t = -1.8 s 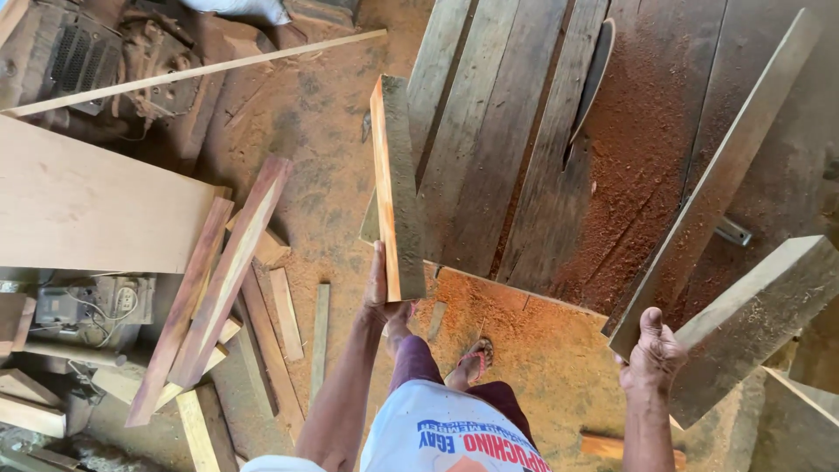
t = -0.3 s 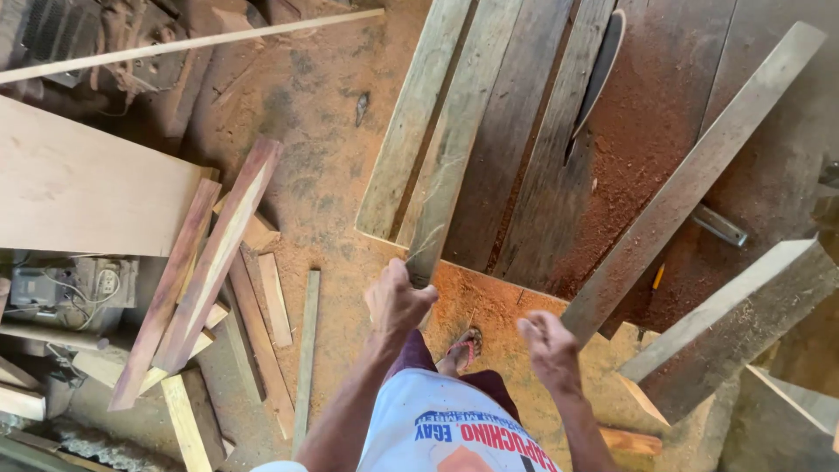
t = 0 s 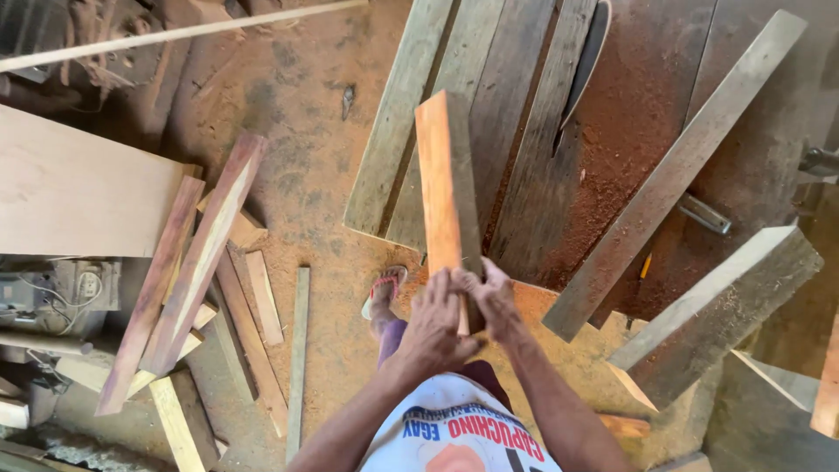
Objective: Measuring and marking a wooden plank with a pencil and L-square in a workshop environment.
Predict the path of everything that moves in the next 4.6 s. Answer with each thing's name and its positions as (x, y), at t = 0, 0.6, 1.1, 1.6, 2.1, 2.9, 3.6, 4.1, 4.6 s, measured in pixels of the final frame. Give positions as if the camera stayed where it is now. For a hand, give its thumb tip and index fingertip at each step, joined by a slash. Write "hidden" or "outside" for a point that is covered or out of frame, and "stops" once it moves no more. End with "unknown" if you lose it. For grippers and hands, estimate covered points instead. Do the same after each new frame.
short reddish wooden block: (448, 210) (461, 208) (484, 179) (485, 170) (467, 219) (450, 199) (443, 202) (442, 200) (442, 246)
left hand: (471, 332)/(444, 296) (401, 261)/(405, 236) (460, 218)/(465, 167) (466, 212)/(471, 157) (423, 234)/(451, 241) (483, 259)/(444, 211) (432, 268)/(438, 271) (427, 263)/(431, 275) (428, 323)/(431, 302)
right hand: (462, 271)/(460, 266) (502, 259)/(466, 261) (534, 193)/(490, 197) (543, 175)/(493, 179) (488, 293)/(467, 273) (480, 292)/(459, 284) unknown

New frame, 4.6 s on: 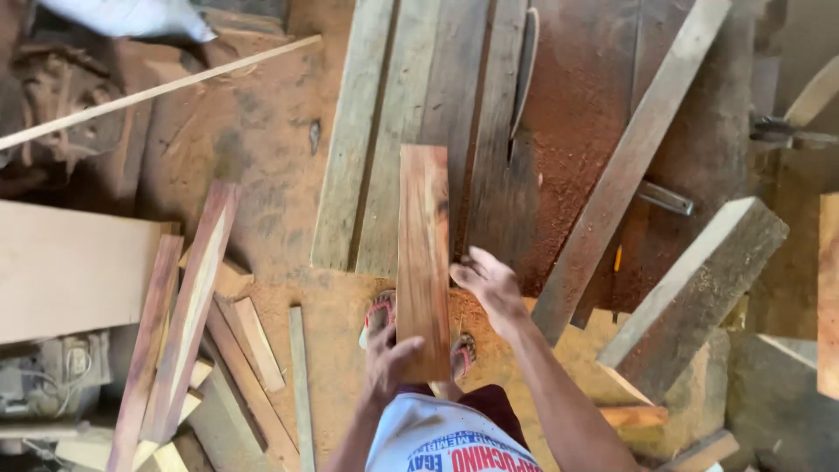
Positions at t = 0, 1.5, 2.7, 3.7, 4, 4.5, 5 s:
short reddish wooden block: (423, 262) (424, 211) (425, 199) (408, 195) (414, 204) (403, 204) (413, 208)
long thin gray plank: (633, 164) (633, 164) (698, 245) (651, 176) (657, 179) (650, 183) (623, 168)
left hand: (417, 342)/(420, 319) (423, 278)/(420, 288) (468, 310)/(401, 261) (425, 309)/(365, 262) (399, 285)/(368, 273) (382, 281)/(388, 292) (399, 284)/(406, 289)
right hand: (454, 271)/(473, 250) (476, 248)/(491, 223) (600, 397)/(604, 395) (586, 298)/(598, 294) (588, 312)/(606, 303) (595, 305)/(608, 290) (580, 288)/(594, 281)

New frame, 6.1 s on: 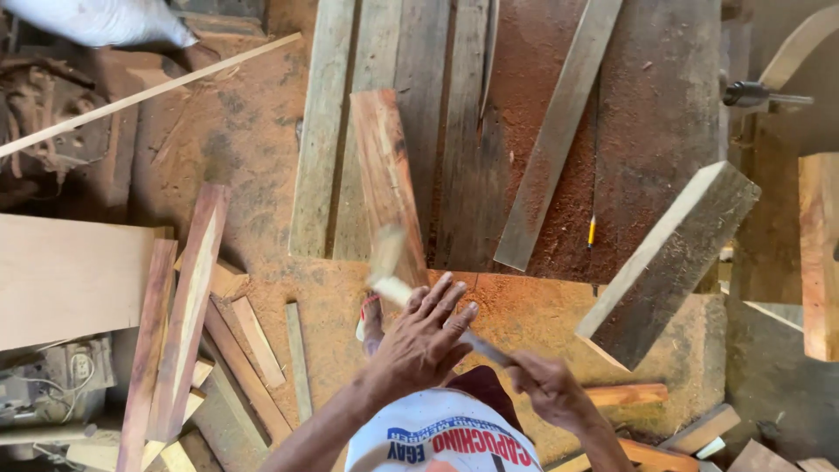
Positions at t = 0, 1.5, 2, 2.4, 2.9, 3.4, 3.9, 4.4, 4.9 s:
long thin gray plank: (562, 118) (562, 118) (617, 145) (445, 134) (381, 195) (396, 204) stops
yellow pencil: (591, 231) (591, 231) (613, 229) (532, 287) hidden hidden hidden hidden hidden
wooden-handled claw hammer: (439, 319) outside stops
left hand: (475, 342)/(470, 304) (546, 236)/(534, 191) (531, 270)/(532, 266) (421, 313)/(418, 263) (396, 323)/(401, 347) (422, 182)/(380, 140) (408, 177)/(378, 143) stops
right hand: (521, 364)/(518, 378) (675, 192)/(671, 189) (604, 251)/(615, 245) (542, 302)/(529, 295) (413, 334)/(411, 334) (421, 343)/(428, 356) (419, 343)/(426, 355) (419, 338)/(425, 345) (420, 334)/(425, 320)

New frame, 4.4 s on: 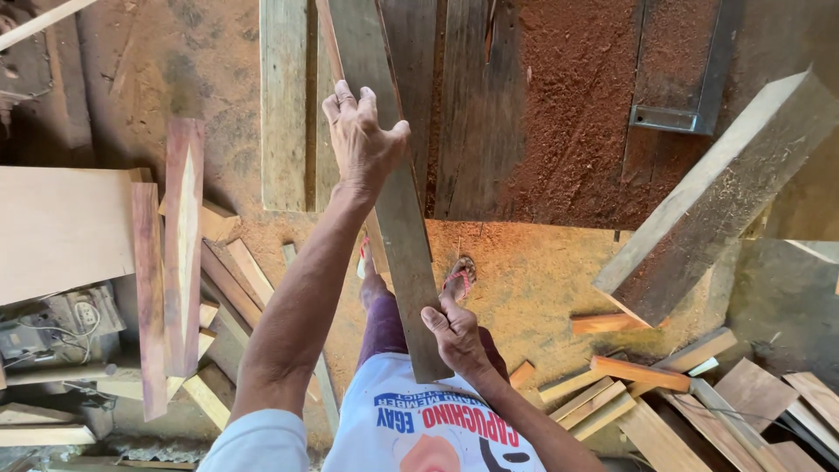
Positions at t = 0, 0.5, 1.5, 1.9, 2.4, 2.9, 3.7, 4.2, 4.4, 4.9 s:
short reddish wooden block: (367, 138) (367, 138) (367, 138) (367, 138) (367, 138) (367, 138) (344, 154) (462, 185) (462, 178) (454, 175)
long thin gray plank: (385, 164) (388, 164) (386, 142) (386, 142) (387, 155) (433, 154) (597, 96) stops
yellow pencil: hidden hidden (391, 70) outside (452, 314) (523, 250) (631, 152) (634, 172) stops
left hand: (397, 124)/(363, 88) (396, 121)/(362, 85) (390, 182)/(360, 79) (387, 173)/(362, 78) (393, 184)/(364, 80) (340, 145)/(333, 140) (323, 236)/(381, 241) (450, 263)/(442, 266) (450, 256)/(437, 261) (448, 219)/(407, 191)
right hand: (426, 308)/(432, 314) (427, 304)/(430, 287) (397, 68)/(398, 72) outside (456, 316)/(462, 321) (486, 298)/(483, 305) (633, 163)/(633, 165) (442, 329)/(478, 267) (452, 313)/(494, 259) (460, 304)/(500, 252)

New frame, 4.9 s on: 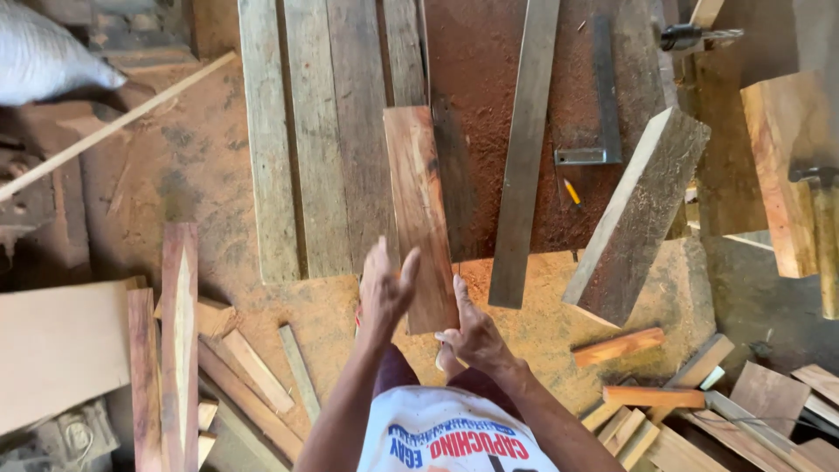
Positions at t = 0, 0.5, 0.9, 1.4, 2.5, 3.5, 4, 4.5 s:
short reddish wooden block: (421, 218) (425, 212) (422, 205) (421, 201) (423, 185) (421, 169) (420, 159) (418, 153)
left hand: (417, 254)/(380, 237) (423, 207)/(391, 180) (421, 202)/(389, 172) (420, 196)/(386, 167) (420, 175)/(391, 146) (419, 157)/(389, 128) (417, 148)/(388, 119) (416, 140)/(385, 110)
right hand: (443, 330)/(467, 275) (445, 325)/(461, 270) (447, 315)/(459, 262) (459, 304)/(456, 256) (460, 283)/(457, 235) (463, 262)/(457, 213) (458, 254)/(453, 202) (452, 247)/(450, 197)

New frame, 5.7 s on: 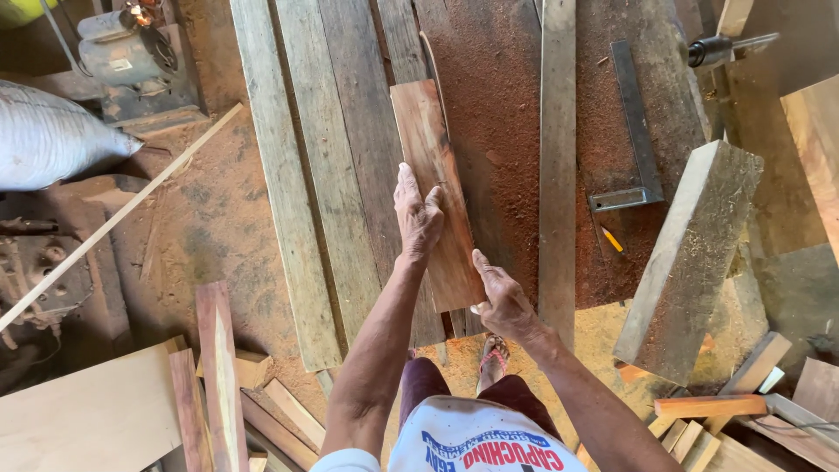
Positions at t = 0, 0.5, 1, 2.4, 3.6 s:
short reddish wooden block: (438, 194) (437, 181) (433, 172) (430, 155) (430, 113)
left hand: (438, 190)/(402, 165) (436, 175)/(401, 150) (432, 166)/(398, 142) (438, 256)/(434, 202) (431, 207)/(432, 152)
right hand: (483, 299)/(482, 248) (481, 284)/(481, 235) (482, 274)/(478, 223) (522, 445)/(521, 431) (510, 415)/(512, 403)

